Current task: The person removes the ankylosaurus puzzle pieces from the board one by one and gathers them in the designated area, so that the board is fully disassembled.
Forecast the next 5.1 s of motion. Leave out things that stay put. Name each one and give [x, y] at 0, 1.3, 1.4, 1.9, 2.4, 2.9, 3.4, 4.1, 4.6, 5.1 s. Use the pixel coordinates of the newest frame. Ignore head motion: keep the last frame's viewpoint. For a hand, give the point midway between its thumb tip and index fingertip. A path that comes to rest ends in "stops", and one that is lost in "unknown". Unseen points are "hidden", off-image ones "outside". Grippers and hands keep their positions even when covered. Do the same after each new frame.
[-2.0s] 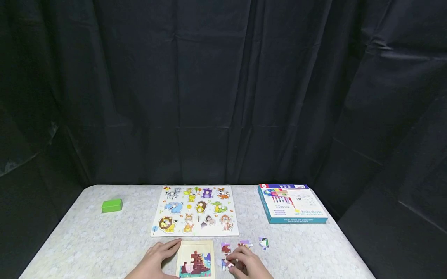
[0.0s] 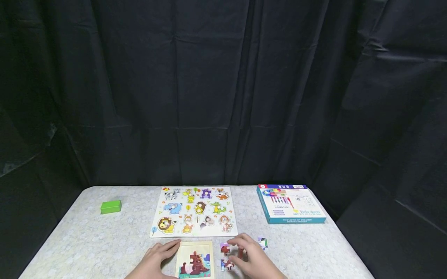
right hand: [234, 245] [202, 255] [202, 254] stops

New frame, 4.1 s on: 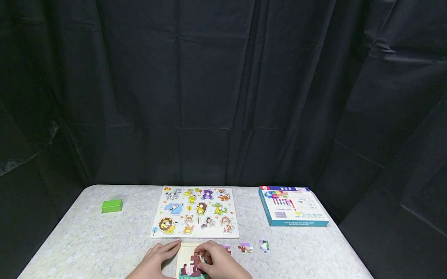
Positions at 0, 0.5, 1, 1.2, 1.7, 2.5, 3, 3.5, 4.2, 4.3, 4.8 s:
brown dinosaur body jigsaw piece: [196, 260] [196, 260] [196, 259] [197, 258] [195, 257] [231, 228] [254, 242] [250, 261] [248, 266] stops
right hand: [205, 254] [205, 253] [206, 254] [206, 253] [206, 250] [239, 225] [261, 237] [259, 257] [257, 260] stops

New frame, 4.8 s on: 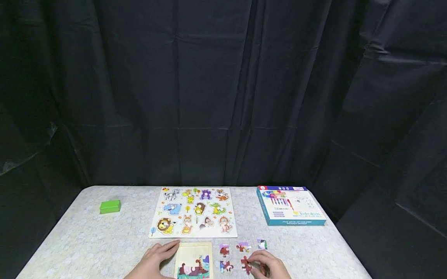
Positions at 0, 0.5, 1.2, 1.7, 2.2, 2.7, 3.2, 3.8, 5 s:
blue and purple jigsaw piece with dinosaur tail: [204, 261] [204, 261] [204, 261] [204, 261] [205, 261] [204, 261] [204, 260] [204, 261] [215, 242]
right hand: [254, 259] [255, 258] [235, 239] [215, 249] [213, 256] [214, 256] [214, 255] [213, 255] [224, 236]

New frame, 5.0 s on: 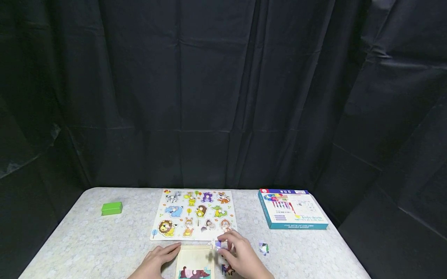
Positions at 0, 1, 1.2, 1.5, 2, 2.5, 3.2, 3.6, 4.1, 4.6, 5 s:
blue and purple jigsaw piece with dinosaur tail: [217, 245] [269, 261] [267, 265] stops
right hand: [225, 239] [276, 255] [274, 258] [274, 258] [274, 258] [273, 253] [223, 235] [200, 253] [196, 263] stops

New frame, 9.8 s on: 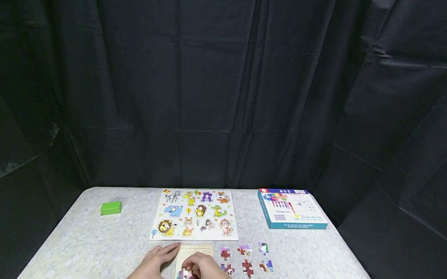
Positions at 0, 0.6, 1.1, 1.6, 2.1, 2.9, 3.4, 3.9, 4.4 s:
teal, brown and pink corner jigsaw piece: [184, 274] [185, 269] [217, 244] [228, 274] hidden hidden hidden hidden hidden
right hand: [194, 266] [195, 260] [223, 238] [237, 265] outside outside outside [233, 268] [208, 252]

